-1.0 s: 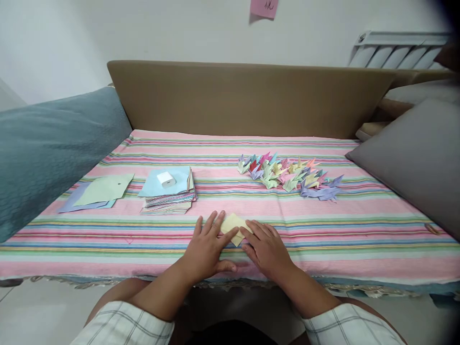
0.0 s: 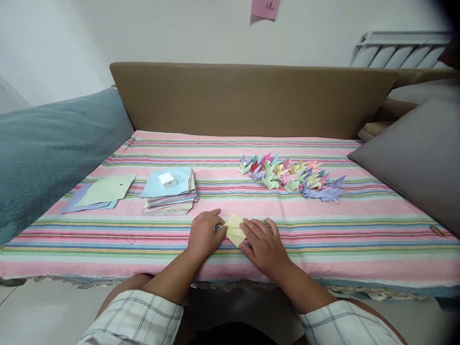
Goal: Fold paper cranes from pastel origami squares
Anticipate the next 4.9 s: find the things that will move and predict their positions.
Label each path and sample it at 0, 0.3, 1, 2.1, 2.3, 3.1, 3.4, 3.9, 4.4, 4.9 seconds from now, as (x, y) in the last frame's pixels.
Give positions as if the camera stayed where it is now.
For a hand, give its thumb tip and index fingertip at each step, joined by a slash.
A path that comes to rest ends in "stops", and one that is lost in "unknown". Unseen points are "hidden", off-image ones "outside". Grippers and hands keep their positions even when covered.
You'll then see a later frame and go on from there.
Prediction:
left hand: (224, 227)/(225, 227) (225, 227)/(223, 230) (230, 225)/(228, 221) (225, 227)/(227, 223) (222, 226)/(226, 224) (224, 236)/(236, 225) (224, 236)/(236, 223) (226, 237)/(228, 225) (220, 225)/(223, 211) (237, 251)/(236, 228)
right hand: (242, 243)/(240, 225) (240, 246)/(238, 224) (238, 247)/(237, 223) (234, 247)/(236, 224) (234, 247)/(236, 224) (233, 248)/(235, 224) (233, 248)/(235, 224) (234, 248)/(236, 224) (234, 248)/(236, 224) (242, 250)/(246, 221)

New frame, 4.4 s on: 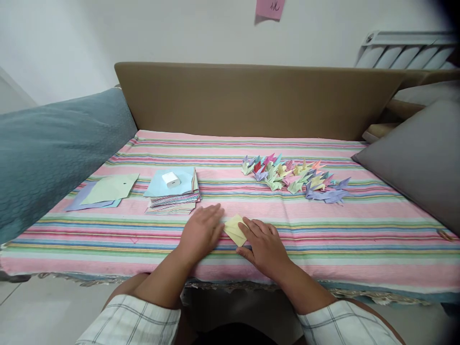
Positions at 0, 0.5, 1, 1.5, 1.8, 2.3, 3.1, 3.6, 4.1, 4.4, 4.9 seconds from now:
yellow origami paper: (236, 230) (242, 231) (243, 227) (247, 228) (248, 227) (246, 227) (246, 227) (244, 228) (242, 227) (243, 230) (242, 226)
left hand: (223, 226)/(226, 211) (239, 251)/(239, 228) (252, 270)/(253, 233) (253, 269)/(253, 232) (252, 270)/(252, 232) (253, 270)/(257, 236) (252, 271)/(256, 235) (251, 270)/(257, 235) (249, 272)/(255, 233) (246, 256)/(246, 230) (240, 232)/(240, 232)
right hand: (236, 248)/(238, 225) (245, 250)/(248, 222) (249, 249)/(253, 222) (259, 246)/(261, 220) (261, 248)/(262, 223) (255, 256)/(254, 229) (260, 246)/(260, 225) (249, 251)/(250, 221) (246, 254)/(247, 221) (250, 245)/(247, 227) (248, 235)/(243, 229)

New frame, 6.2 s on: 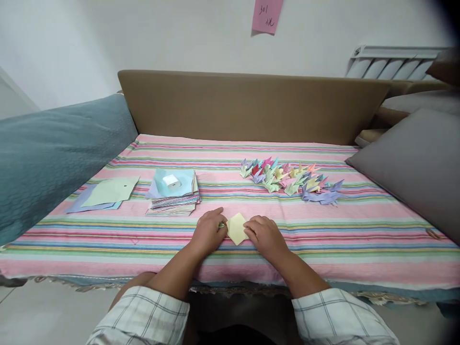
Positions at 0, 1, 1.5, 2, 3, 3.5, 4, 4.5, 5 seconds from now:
yellow origami paper: (237, 229) (243, 227) (241, 228) (243, 228) (244, 226) (249, 226) stops
left hand: (224, 228)/(227, 225) (241, 230)/(244, 222) (236, 221)/(241, 208) (239, 223)/(245, 219) (242, 241)/(245, 240) (249, 236)/(251, 233) (252, 233)/(254, 229) (254, 235)/(252, 230) (248, 229)/(249, 231)
right hand: (247, 229)/(244, 228) (249, 234)/(245, 226) (248, 234)/(245, 224) (249, 233)/(247, 228) (249, 233)/(247, 229) (257, 231)/(252, 225) (264, 240)/(251, 222) (261, 236)/(253, 224) (259, 228)/(255, 230)

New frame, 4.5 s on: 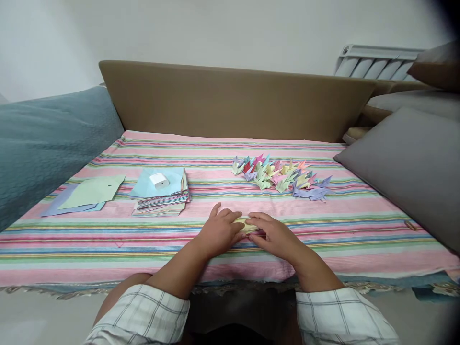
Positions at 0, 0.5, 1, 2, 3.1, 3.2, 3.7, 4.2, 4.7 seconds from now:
yellow origami paper: (246, 226) (243, 227) (241, 228) (233, 227) (229, 227) (229, 226) (237, 225) stops
left hand: (245, 234)/(244, 229) (239, 228)/(240, 230) (238, 230)/(235, 230) (225, 234)/(222, 232) (205, 219)/(206, 217) (205, 217)/(210, 215) (230, 249)/(243, 235) (232, 250)/(242, 238) (233, 253)/(245, 241)
right hand: (252, 235)/(244, 222) (250, 226)/(246, 229) (250, 229)/(249, 233) (238, 233)/(240, 238) (238, 231)/(242, 236) (239, 231)/(242, 236) (247, 232)/(246, 232) (251, 231)/(252, 234) (253, 233)/(252, 237)

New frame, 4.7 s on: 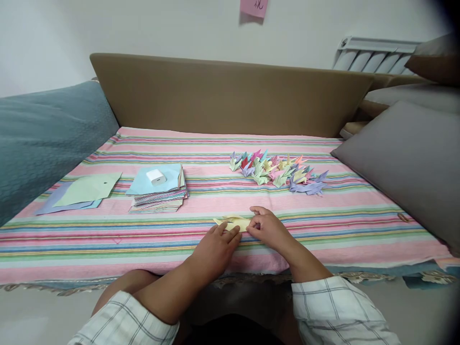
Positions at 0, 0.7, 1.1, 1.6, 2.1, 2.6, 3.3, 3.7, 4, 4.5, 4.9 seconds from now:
left hand: (231, 247)/(242, 236) (232, 250)/(245, 237) (232, 244)/(242, 232) (232, 231)/(234, 227) (234, 231)/(235, 229) (234, 231)/(234, 229) (236, 229)/(237, 220) (235, 229)/(236, 220) (236, 230)/(236, 222) (237, 230)/(239, 230) (237, 230)/(239, 231)
right hand: (250, 228)/(249, 231) (264, 229)/(260, 223) (254, 224)/(255, 227) (242, 232)/(240, 231) (240, 221)/(249, 230) (242, 222)/(248, 230) (239, 223)/(247, 230) (242, 223)/(248, 230) (243, 224)/(246, 230) (245, 224)/(247, 230) (248, 225)/(248, 229)

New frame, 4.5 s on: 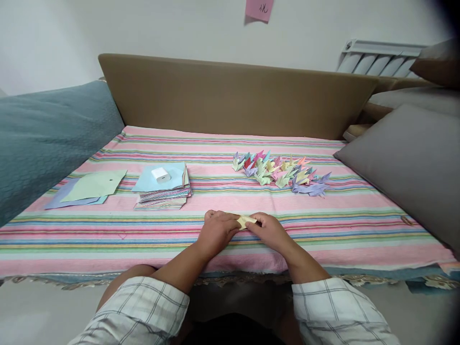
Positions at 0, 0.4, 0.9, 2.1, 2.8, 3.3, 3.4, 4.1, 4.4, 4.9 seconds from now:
left hand: (240, 229)/(241, 229) (240, 228)/(241, 229) (238, 229)/(241, 231) (247, 256)/(246, 227) (247, 255)/(245, 226) (241, 261)/(237, 229) (241, 261)/(237, 229) (248, 256)/(243, 230) (249, 252)/(243, 229) (248, 250)/(240, 229)
right hand: (247, 222)/(250, 229) (251, 223)/(250, 228) (253, 224)/(253, 228) (254, 224)/(251, 217) stops

